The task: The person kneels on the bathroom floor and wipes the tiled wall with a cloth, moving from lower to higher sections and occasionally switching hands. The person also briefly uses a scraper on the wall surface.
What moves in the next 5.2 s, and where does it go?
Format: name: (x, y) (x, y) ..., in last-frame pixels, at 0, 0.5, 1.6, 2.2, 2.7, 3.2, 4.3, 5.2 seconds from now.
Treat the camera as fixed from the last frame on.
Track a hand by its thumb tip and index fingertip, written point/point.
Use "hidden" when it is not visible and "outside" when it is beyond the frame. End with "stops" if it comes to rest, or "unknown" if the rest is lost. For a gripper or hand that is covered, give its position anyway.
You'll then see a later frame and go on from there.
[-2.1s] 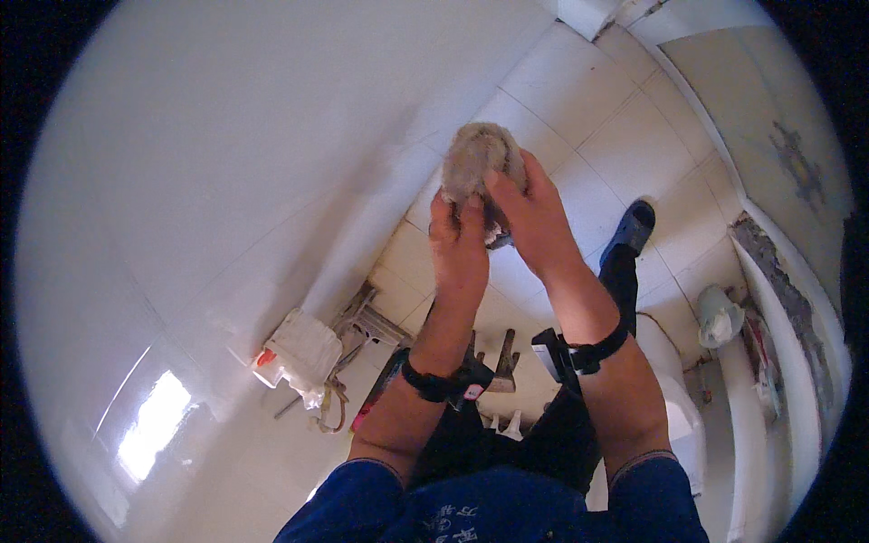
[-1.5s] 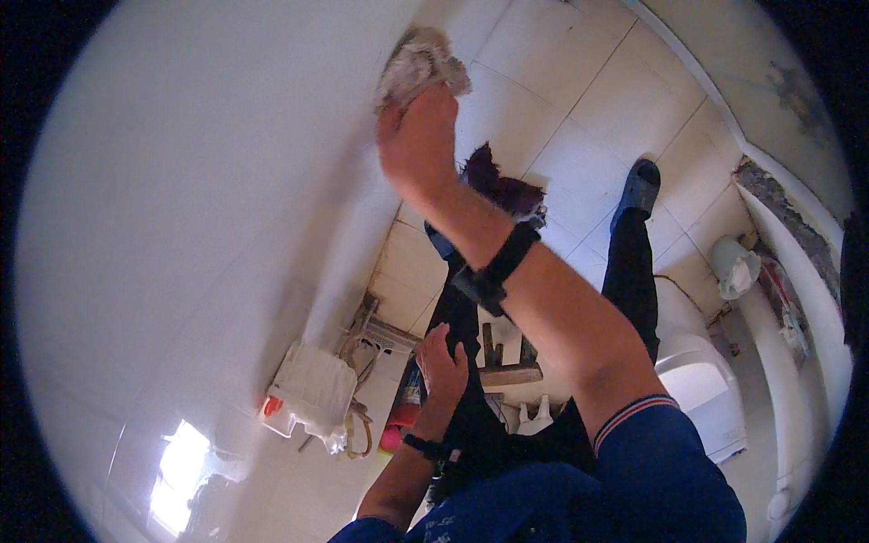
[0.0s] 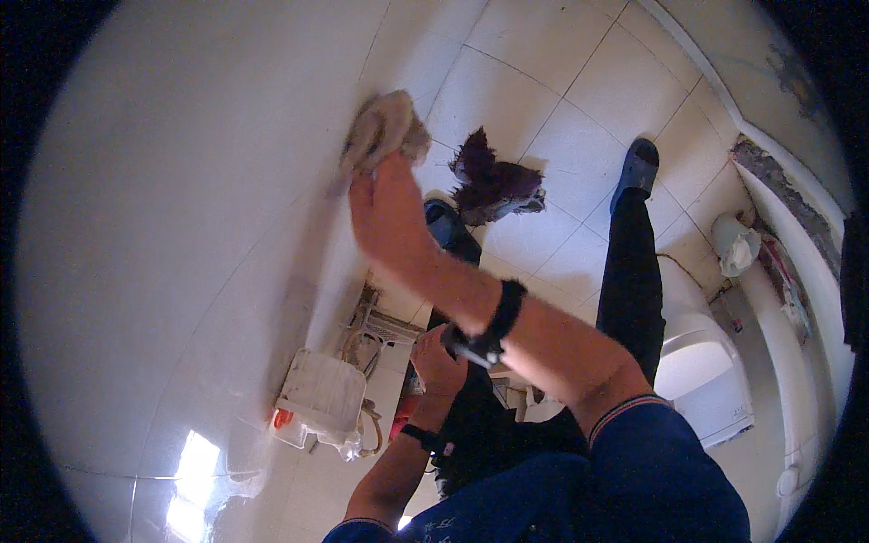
beige cleaning cloth: (384, 129) (424, 106) (409, 134) (345, 247) (394, 173) (345, 253) (365, 237) (478, 290)
left hand: (456, 346)/(445, 332) (450, 347)/(441, 328) (445, 357)/(438, 340) (449, 358)/(445, 343) (438, 359)/(433, 342) (443, 361)/(436, 355) (429, 364)/(422, 349) (468, 306)/(484, 290)
right hand: (360, 170)/(375, 166) (399, 112)/(405, 115) (398, 178)/(405, 167) (326, 295)/(341, 278) (377, 214)/(383, 201) (333, 295)/(343, 284) (352, 273)/(356, 261) (482, 320)/(484, 306)

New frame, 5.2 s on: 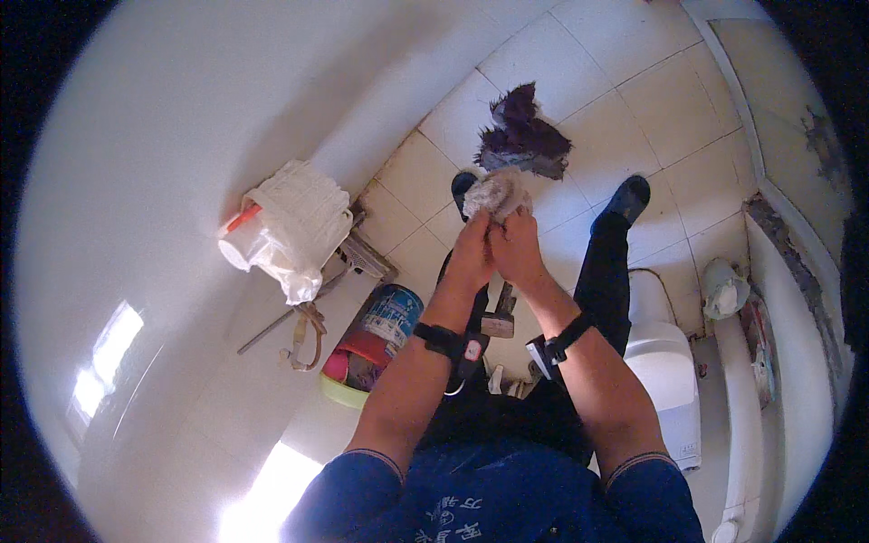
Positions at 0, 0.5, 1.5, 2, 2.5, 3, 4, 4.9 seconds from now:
beige cleaning cloth: (497, 195) (402, 157) (479, 217) (618, 279) (488, 206) (555, 377) (650, 491) hidden
left hand: (482, 208)/(500, 202) (391, 165)/(398, 157) (471, 227)/(476, 214) (613, 293)/(608, 264) (479, 214)/(454, 191) (540, 382)/(541, 347) (637, 479)/(641, 454) (782, 89)/(757, 77)
right hand: (492, 225)/(496, 214) (527, 246)/(528, 228) (799, 421)/(815, 412) unknown

